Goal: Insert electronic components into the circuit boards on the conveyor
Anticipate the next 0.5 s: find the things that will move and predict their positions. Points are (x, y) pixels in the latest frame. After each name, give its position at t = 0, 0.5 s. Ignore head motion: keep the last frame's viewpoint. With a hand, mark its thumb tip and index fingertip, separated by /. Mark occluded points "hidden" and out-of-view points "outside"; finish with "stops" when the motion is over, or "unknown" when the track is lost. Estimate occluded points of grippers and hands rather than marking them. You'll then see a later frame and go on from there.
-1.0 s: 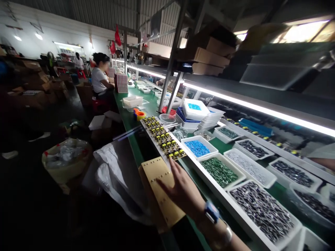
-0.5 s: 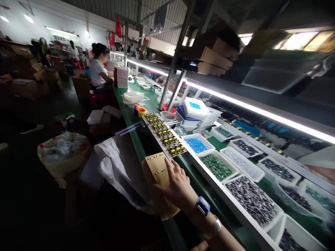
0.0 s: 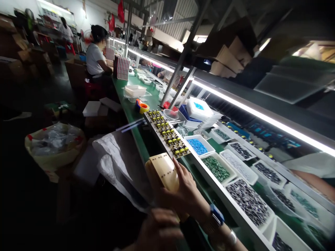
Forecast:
tan circuit board: (166, 178) (201, 233)
right hand: (164, 188)/(173, 159) outside/(211, 212)

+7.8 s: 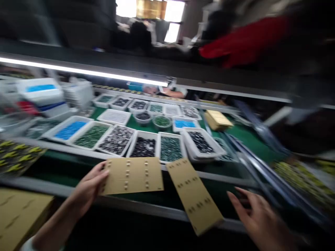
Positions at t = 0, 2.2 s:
tan circuit board: (132, 175) (139, 185)
left hand: (117, 170)/(117, 161) (126, 173)/(122, 169)
right hand: (238, 202)/(241, 199) (216, 188)/(213, 192)

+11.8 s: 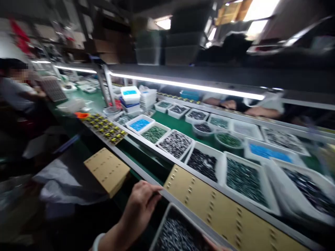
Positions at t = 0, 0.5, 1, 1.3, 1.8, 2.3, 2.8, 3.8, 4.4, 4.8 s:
left hand: (161, 195)/(166, 191) (165, 184)/(169, 186) (164, 185)/(168, 186) (166, 185)/(170, 187) (166, 185)/(170, 187) (173, 195)/(179, 187) outside outside (182, 206)/(191, 208) (169, 176)/(173, 178)

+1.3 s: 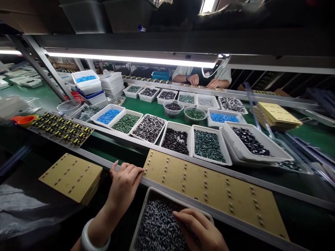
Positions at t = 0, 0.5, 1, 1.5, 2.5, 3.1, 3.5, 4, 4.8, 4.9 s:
left hand: (141, 172)/(145, 173) (141, 172)/(144, 172) (146, 180)/(151, 171) (182, 231)/(181, 243) (186, 243)/(183, 241) (155, 188)/(163, 186) (143, 162)/(147, 162) (145, 162)/(149, 163) (144, 163)/(149, 157) (150, 171)/(153, 166)
right hand: (184, 221)/(175, 214) (184, 220)/(176, 209) (210, 216)/(204, 209) (271, 226)/(266, 223) (274, 233)/(260, 224) (219, 234)/(211, 219) (171, 232)/(173, 235) (168, 244)/(170, 235) (178, 232)/(177, 230) (175, 233)/(175, 221)

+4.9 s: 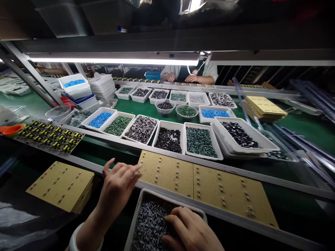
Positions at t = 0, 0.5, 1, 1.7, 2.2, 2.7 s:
left hand: (140, 173)/(144, 167) (167, 216)/(163, 224) (180, 237)/(174, 234) (185, 243)/(180, 241) (180, 240)/(178, 235) (178, 234)/(175, 241)
right hand: (167, 233)/(168, 220) (185, 230)/(177, 229) (246, 207)/(243, 199) (255, 203)/(249, 200) (252, 202)/(247, 203) (254, 205)/(246, 201)

